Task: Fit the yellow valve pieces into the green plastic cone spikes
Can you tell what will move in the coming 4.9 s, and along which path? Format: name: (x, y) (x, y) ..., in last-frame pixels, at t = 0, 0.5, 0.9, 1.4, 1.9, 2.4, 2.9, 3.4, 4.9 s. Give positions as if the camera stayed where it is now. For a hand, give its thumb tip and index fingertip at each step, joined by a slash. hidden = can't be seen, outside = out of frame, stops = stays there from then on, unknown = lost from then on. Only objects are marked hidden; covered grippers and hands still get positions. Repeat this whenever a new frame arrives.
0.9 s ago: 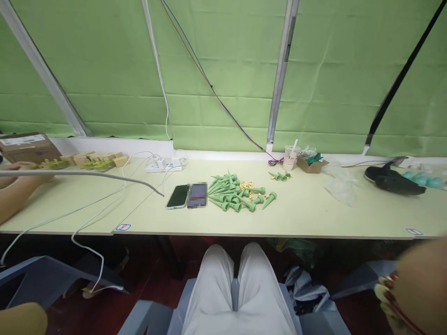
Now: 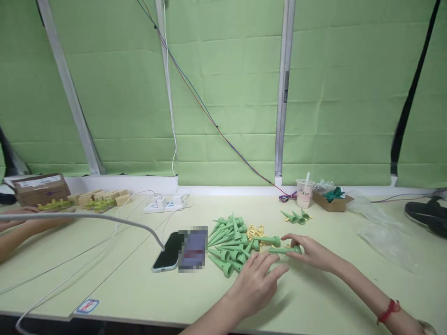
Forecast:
green plastic cone spike: (286, 250) (249, 218) (240, 219) stops
left hand: (271, 274)/(286, 267) (248, 224)/(251, 207) (242, 217)/(245, 213) (243, 218)/(247, 215) (247, 220)/(247, 217) (241, 215)/(243, 213) (248, 221)/(249, 219) (244, 220)/(246, 216) (243, 220)/(244, 214)
right hand: (289, 251)/(281, 241) (247, 219)/(247, 222) (247, 221)/(246, 225) (247, 226)/(251, 231) (246, 225)/(248, 229) (250, 220)/(246, 223) (247, 230)/(252, 234) (247, 226)/(243, 234) (245, 228)/(245, 232)

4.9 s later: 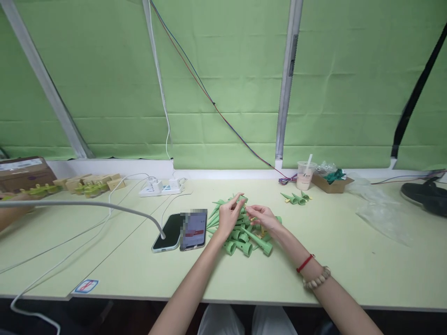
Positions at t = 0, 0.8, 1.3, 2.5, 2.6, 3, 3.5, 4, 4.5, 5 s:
left hand: (244, 200)/(243, 195) (244, 200)/(244, 193) (242, 199)/(243, 194) (246, 198)/(248, 200) (247, 199)/(249, 200) (245, 197)/(249, 200) (243, 198)/(246, 201) (246, 198)/(248, 206) (245, 198)/(248, 201) unknown

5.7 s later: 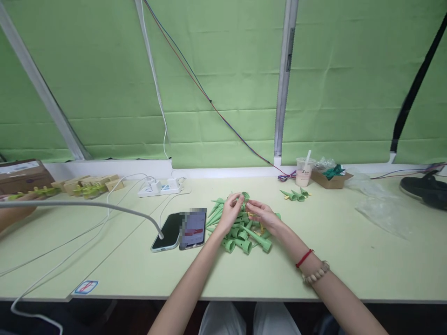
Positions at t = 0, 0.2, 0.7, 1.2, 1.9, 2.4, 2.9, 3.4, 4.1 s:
right hand: (247, 205)/(246, 203) (247, 207)/(250, 205) (246, 203)/(245, 204) (247, 207)/(251, 208) (246, 208)/(250, 208) (246, 206)/(247, 205) (250, 209)/(251, 210) (249, 206)/(248, 203) (243, 213)/(242, 211)

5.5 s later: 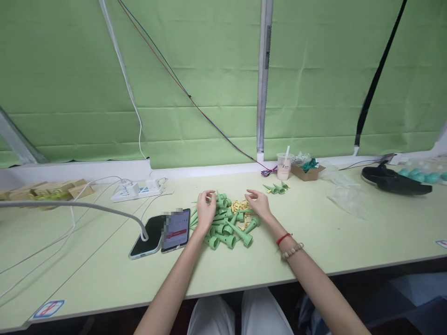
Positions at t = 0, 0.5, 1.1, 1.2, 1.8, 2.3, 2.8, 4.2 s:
green plastic cone spike: (272, 189) (269, 188) (236, 199) (236, 200) (233, 198) (228, 195) stops
small yellow valve piece: hidden hidden hidden hidden (236, 206) (234, 197) stops
left hand: (214, 194)/(216, 193) (218, 196)/(220, 194) (233, 203)/(233, 191) (234, 206)/(236, 195) (234, 203)/(233, 198) (232, 199)/(231, 193) (232, 200)/(233, 193) (232, 198)/(233, 199)
right hand: (247, 195)/(246, 191) (268, 193)/(266, 187) (246, 180)/(240, 189) (243, 182)/(237, 192) (241, 187)/(233, 196) (237, 192)/(236, 197) (235, 195)/(234, 197) (230, 206)/(233, 210)

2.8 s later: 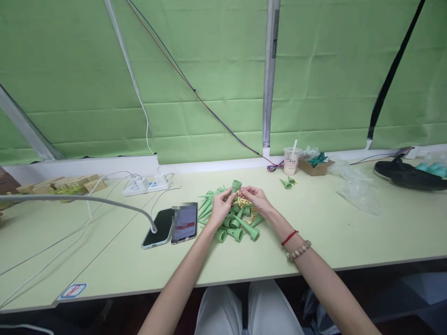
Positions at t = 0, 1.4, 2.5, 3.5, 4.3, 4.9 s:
green plastic cone spike: (234, 189) (232, 190) (230, 189) (231, 190) (225, 189) (234, 189)
right hand: (241, 189)/(240, 191) (236, 200)/(239, 204) (239, 191)/(238, 189) (239, 193)/(237, 190) (244, 190)/(244, 190) (238, 194)/(237, 194)

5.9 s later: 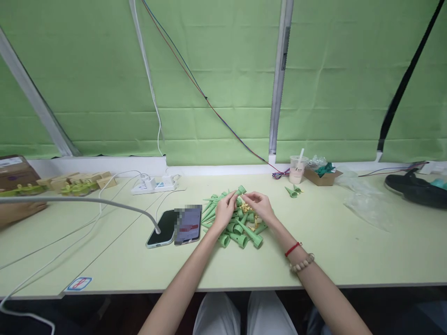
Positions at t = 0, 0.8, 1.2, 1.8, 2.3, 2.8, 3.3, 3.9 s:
small yellow valve piece: (242, 197) (241, 197) (243, 201) (242, 205) (240, 200) (243, 206) (244, 204) (242, 203)

